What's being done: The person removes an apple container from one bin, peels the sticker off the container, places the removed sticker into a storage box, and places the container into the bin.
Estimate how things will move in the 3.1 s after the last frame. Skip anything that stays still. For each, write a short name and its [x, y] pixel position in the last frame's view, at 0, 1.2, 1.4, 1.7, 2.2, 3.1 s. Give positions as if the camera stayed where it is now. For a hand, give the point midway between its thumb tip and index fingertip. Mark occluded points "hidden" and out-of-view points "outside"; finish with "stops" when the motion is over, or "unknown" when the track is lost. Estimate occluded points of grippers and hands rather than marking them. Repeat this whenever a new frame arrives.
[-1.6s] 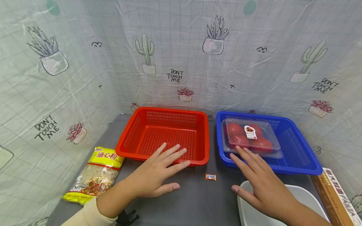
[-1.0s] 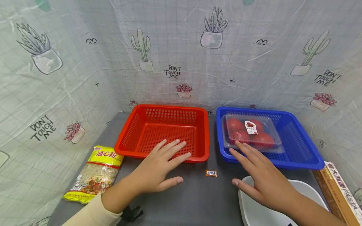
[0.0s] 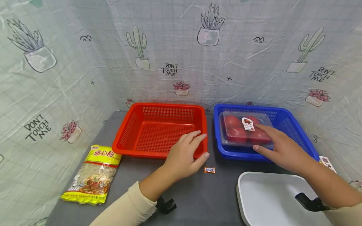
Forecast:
left hand: [206, 145] [231, 144] [231, 142] [228, 142] [228, 144] [228, 145]
right hand: [254, 137] [272, 124] [272, 122] [273, 120] [271, 123] [264, 124]

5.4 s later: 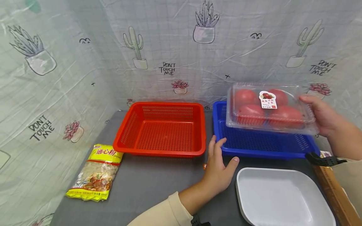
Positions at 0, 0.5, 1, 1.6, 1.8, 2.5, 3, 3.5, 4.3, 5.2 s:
clear plastic clamshell container of red fruit: hidden hidden [242, 130] [216, 142] [206, 146] [173, 162] [159, 179] [156, 189] [158, 195] [160, 197]
white fruit label sticker: hidden hidden [241, 122] [215, 134] [205, 137] [173, 156] [160, 171] [156, 181] [158, 189] [160, 193]
left hand: [230, 147] [210, 137] [189, 137] [169, 139] [160, 140] [133, 151] [120, 165] [119, 175] [122, 185] [125, 184]

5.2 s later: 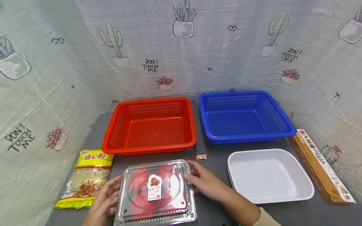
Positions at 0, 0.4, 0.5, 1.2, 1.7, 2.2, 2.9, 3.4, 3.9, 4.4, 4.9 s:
white fruit label sticker: [154, 188] [154, 187] [154, 187] [154, 187] [154, 187] [154, 187] [153, 189] [153, 190] [153, 190] [153, 191] [171, 187]
left hand: [118, 185] [120, 182] [123, 184] [140, 194] [139, 199] [137, 192] [132, 178] [134, 180] stops
right hand: [182, 169] [184, 169] [184, 171] [172, 181] [157, 180] [152, 181] [152, 182] [152, 182] [151, 181] [153, 181] [176, 174]

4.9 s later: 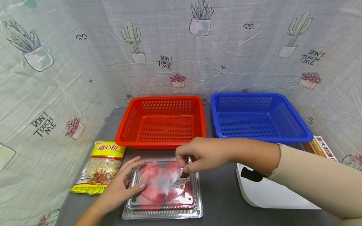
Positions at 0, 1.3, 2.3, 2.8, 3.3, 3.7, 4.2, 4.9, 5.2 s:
white fruit label sticker: [181, 182] [271, 186] [264, 189] stops
left hand: [144, 174] [144, 175] [144, 174] [127, 157] [115, 140] [119, 140] [120, 138] stops
right hand: [185, 170] [270, 180] [265, 179] [254, 171] [219, 163] [202, 167] [190, 172] [191, 170] [196, 168]

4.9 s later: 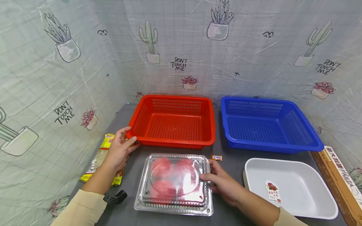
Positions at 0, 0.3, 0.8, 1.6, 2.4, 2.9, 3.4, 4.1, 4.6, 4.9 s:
clear plastic clamshell container of red fruit: [175, 183] [179, 181] [188, 181] [199, 179] [210, 148] [204, 114] [187, 104] [173, 105] [170, 107] [168, 110]
left hand: [132, 132] [132, 132] [129, 133] [141, 137] stops
right hand: [200, 169] [206, 168] [216, 167] [229, 167] [244, 136] [236, 103] [216, 95] [194, 98] [188, 100] [185, 102]

